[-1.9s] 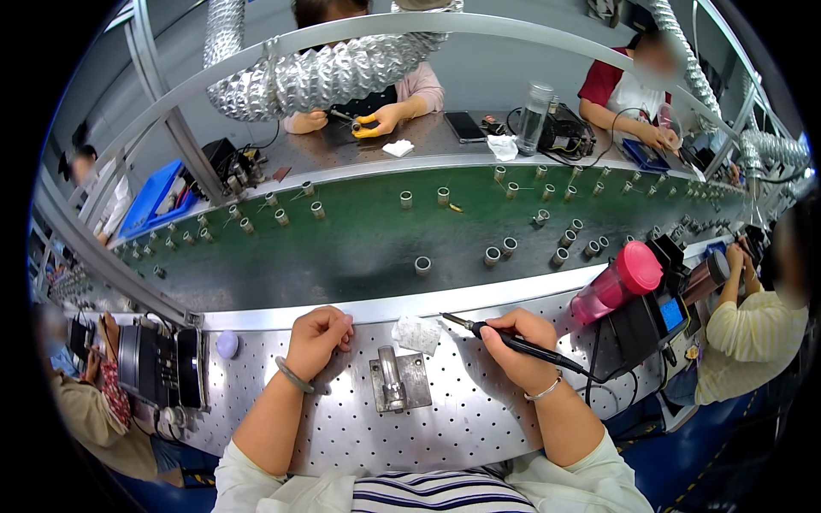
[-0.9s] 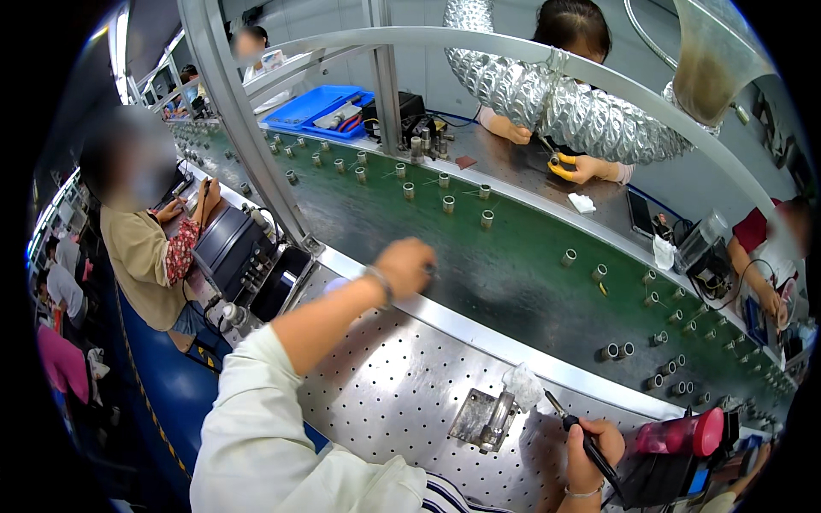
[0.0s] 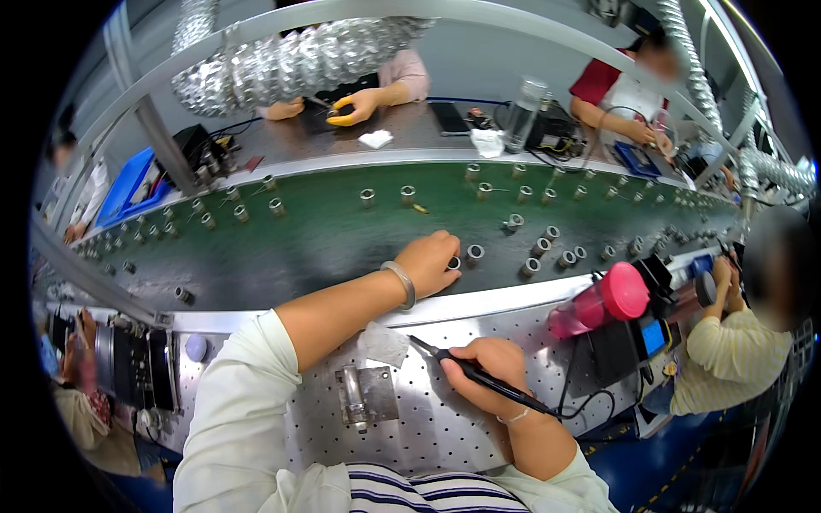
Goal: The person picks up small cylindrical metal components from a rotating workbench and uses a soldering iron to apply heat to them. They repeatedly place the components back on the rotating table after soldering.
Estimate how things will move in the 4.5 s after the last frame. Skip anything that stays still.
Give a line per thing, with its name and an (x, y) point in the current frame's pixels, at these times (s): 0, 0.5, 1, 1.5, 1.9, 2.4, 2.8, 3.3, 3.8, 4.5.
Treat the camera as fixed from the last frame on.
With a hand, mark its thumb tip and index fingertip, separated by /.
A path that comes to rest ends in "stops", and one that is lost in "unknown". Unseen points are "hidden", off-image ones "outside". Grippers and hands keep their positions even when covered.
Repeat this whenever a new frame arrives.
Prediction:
black soldering iron: (477, 374) (475, 392) (472, 386) (466, 404) (470, 393) (462, 394) (483, 386) (464, 393) (460, 406) hidden
small metal cylinder: (453, 264) (275, 288) (255, 292) stops
small metal cylinder: (475, 254) (475, 254) (479, 258) (339, 295) stops
small metal cylinder: (530, 267) (530, 267) (530, 267) (530, 267) (530, 267) (530, 267) (530, 267) (516, 274) (434, 277) (410, 278)
small metal cylinder: (541, 246) (541, 246) (541, 246) (541, 246) (541, 246) (541, 246) (541, 246) (541, 246) (541, 246) (518, 254)
left hand: (457, 275)/(453, 255) (288, 292)/(275, 257) (472, 269)/(482, 253) (373, 298)/(375, 250) (498, 236)/(510, 230) (258, 251)/(263, 243) (231, 227)/(230, 203) (501, 283)/(521, 268) (434, 290)/(445, 253) (484, 264)/(487, 252)
right hand: (447, 362)/(459, 355) (449, 379)/(458, 368) (444, 375)/(456, 366) (443, 387)/(454, 381) (446, 380)/(455, 371) (444, 396)/(458, 388) (453, 377)/(465, 367) (441, 379)/(454, 372) (442, 391)/(453, 384) (433, 390)/(458, 391)

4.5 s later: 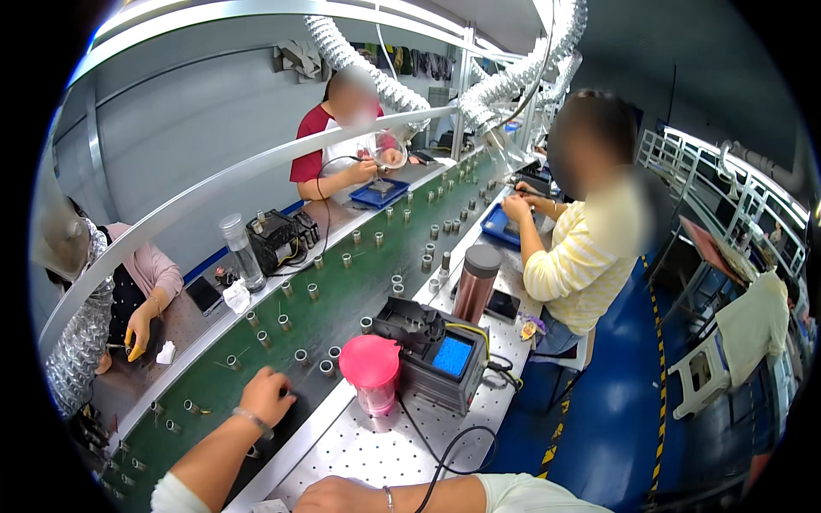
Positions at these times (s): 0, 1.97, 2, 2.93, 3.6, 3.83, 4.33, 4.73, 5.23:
black soldering iron: hidden (332, 484) (332, 484) outside stops
small metal cylinder: (282, 391) outside stops
left hand: (292, 400)/(286, 390) outside outside outside outside outside outside outside outside
right hand: outside (301, 492)/(308, 489) (301, 492)/(308, 489) outside/(313, 510) outside stops

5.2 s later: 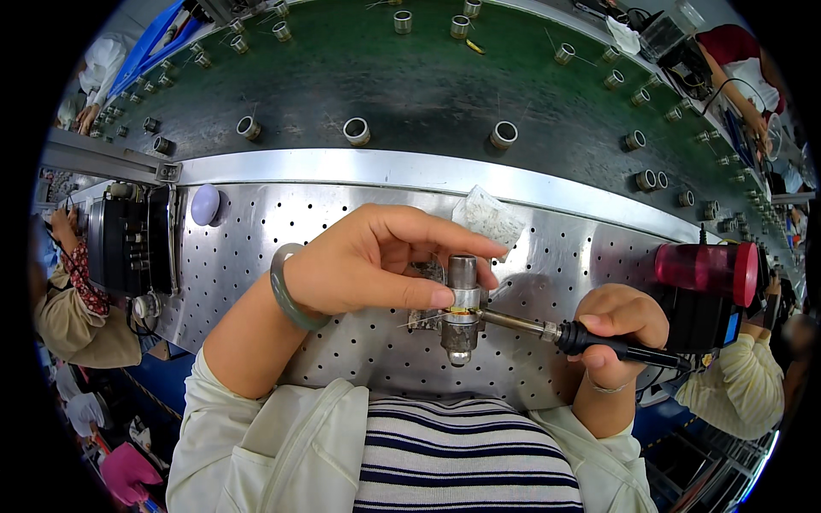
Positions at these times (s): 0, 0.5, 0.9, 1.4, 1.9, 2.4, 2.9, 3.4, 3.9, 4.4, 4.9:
black soldering iron: (585, 339) (585, 338) (593, 331) (589, 330) (584, 332) (587, 335) (583, 339) (582, 337) (616, 305) (603, 294) (590, 293)
small metal cylinder: (463, 301) (462, 301) (461, 302) (467, 301) (466, 300) (467, 300) (467, 299) (469, 300) (432, 184) (196, 96) (192, 97)
left hand: (448, 307)/(487, 259) (453, 322)/(494, 232) (444, 309)/(489, 220) (450, 315)/(487, 231) (451, 316)/(488, 230) (453, 317)/(487, 233) (455, 317)/(488, 232) (459, 314)/(489, 231) (424, 196)/(440, 130) (212, 93)/(197, 89) (488, 119)/(498, 96)
right hand: (572, 356)/(589, 324) (576, 351)/(590, 322) (597, 346)/(606, 313) (588, 341)/(597, 311) (578, 349)/(591, 317) (581, 353)/(596, 318) (571, 355)/(590, 323) (578, 352)/(593, 321) (640, 311)/(631, 293) (609, 295)/(609, 283) (571, 291)/(586, 280)

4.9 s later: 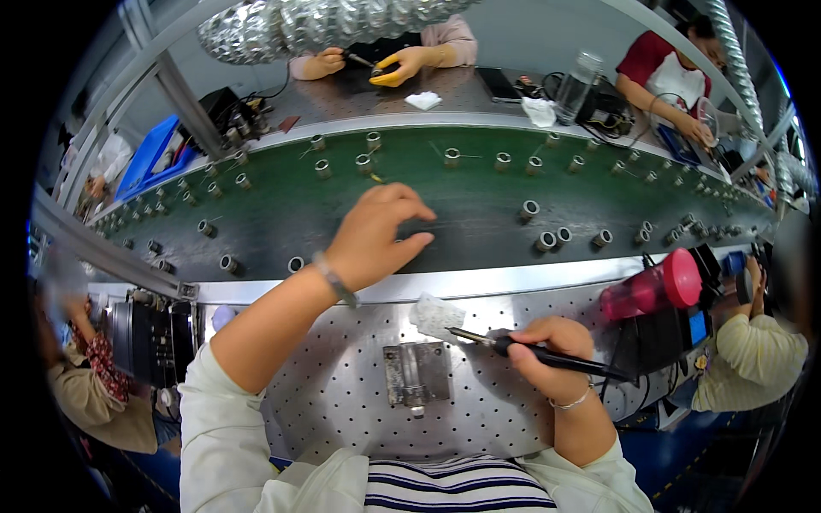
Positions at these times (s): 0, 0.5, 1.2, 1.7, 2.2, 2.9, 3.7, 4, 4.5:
black soldering iron: (526, 349) (525, 369) (534, 346) (515, 380) (514, 378) (515, 381) (516, 383) (528, 371) (520, 374)
small metal cylinder: (529, 210) (505, 218) (414, 349) (415, 369) stops
left hand: (425, 239)/(429, 220) (500, 231)/(504, 215) (405, 357)/(429, 330) (416, 381)/(425, 350) (410, 389)/(413, 372) (410, 389)/(415, 371) (418, 385)/(443, 321) (411, 379)/(439, 316) (414, 381)/(440, 323)
right hand: (509, 352)/(520, 340) (497, 358)/(511, 349) (538, 340)/(541, 336) (516, 389)/(521, 367) (518, 388)/(521, 365) (514, 393)/(520, 368) (517, 392)/(523, 368) (534, 376)/(538, 357) (521, 383)/(525, 360)

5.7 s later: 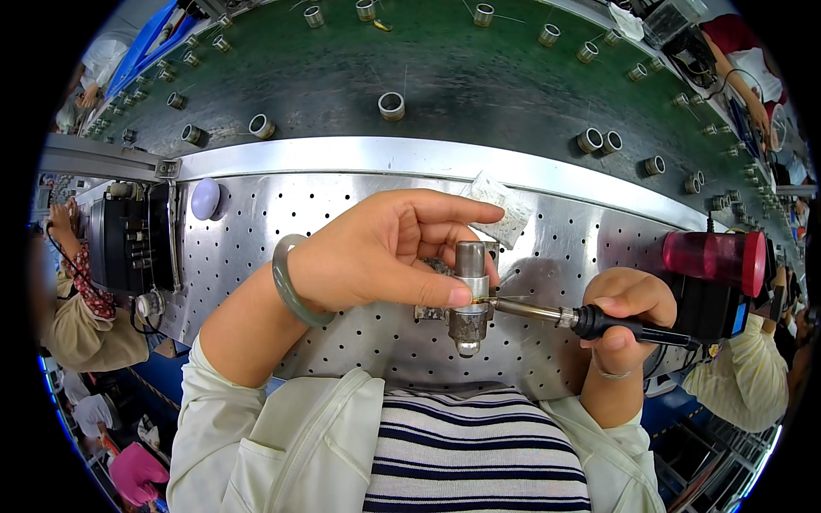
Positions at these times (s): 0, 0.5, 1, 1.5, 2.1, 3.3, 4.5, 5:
black soldering iron: (597, 323) (599, 321) (597, 319) (627, 291) (610, 288) (616, 305) (598, 318) (589, 324)
small metal cylinder: (475, 290) (469, 291) (473, 291) (274, 53) (196, 89) stops
small metal cylinder: (611, 141) (611, 141) (611, 141) (611, 141) (611, 141) (611, 141) (484, 294) (481, 287)
left hand: (464, 307)/(500, 217) (462, 307)/(498, 215) (463, 304)/(503, 215) (308, 76)/(301, 48) (472, 98)/(486, 58) (550, 132)/(561, 92) (457, 295)/(490, 237) (453, 312)/(460, 291)
right hand: (594, 340)/(605, 306) (599, 339)/(610, 305) (602, 331)/(609, 301) (648, 296)/(638, 277) (605, 283)/(610, 273) (607, 304)/(614, 288) (606, 320)/(607, 302) (593, 335)/(601, 305)

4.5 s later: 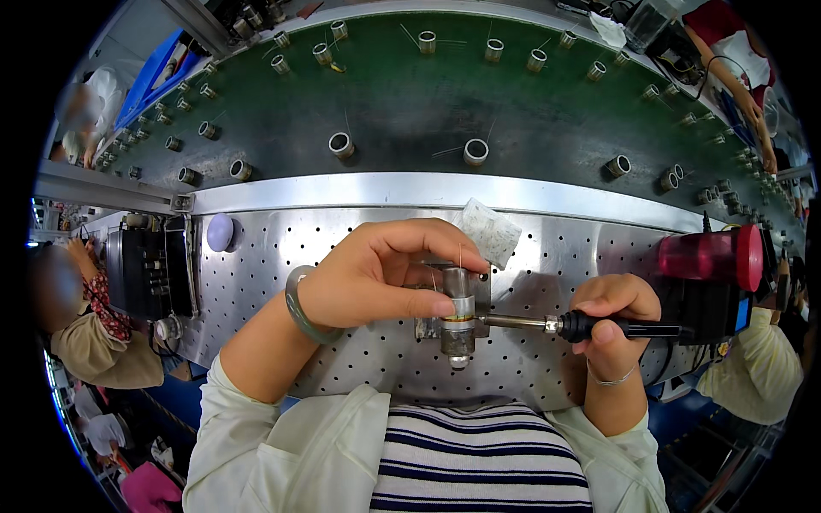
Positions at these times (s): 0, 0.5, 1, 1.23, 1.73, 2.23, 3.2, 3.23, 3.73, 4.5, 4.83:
small metal cylinder: (460, 308) (466, 306) (464, 307) (464, 306) (462, 307) (461, 307) (467, 307) (467, 307) (470, 307) (475, 307) (478, 307)
left hand: (448, 312)/(476, 258) (446, 328)/(450, 308) (446, 331)/(445, 314) (443, 334)/(444, 316) (452, 311)/(492, 244) (453, 325)/(492, 238) (451, 323)/(491, 243) (453, 323)/(491, 242) (459, 322)/(492, 241) (466, 320)/(497, 238) (464, 319)/(502, 239)
right hand: (592, 328)/(592, 311) (579, 343)/(586, 314) (578, 350)/(587, 315) (577, 349)/(586, 315) (572, 351)/(585, 317) (593, 346)/(600, 314) (590, 342)/(595, 310) (589, 344)/(594, 310) (581, 346)/(591, 315) (589, 343)/(599, 313) (609, 330)/(613, 304)

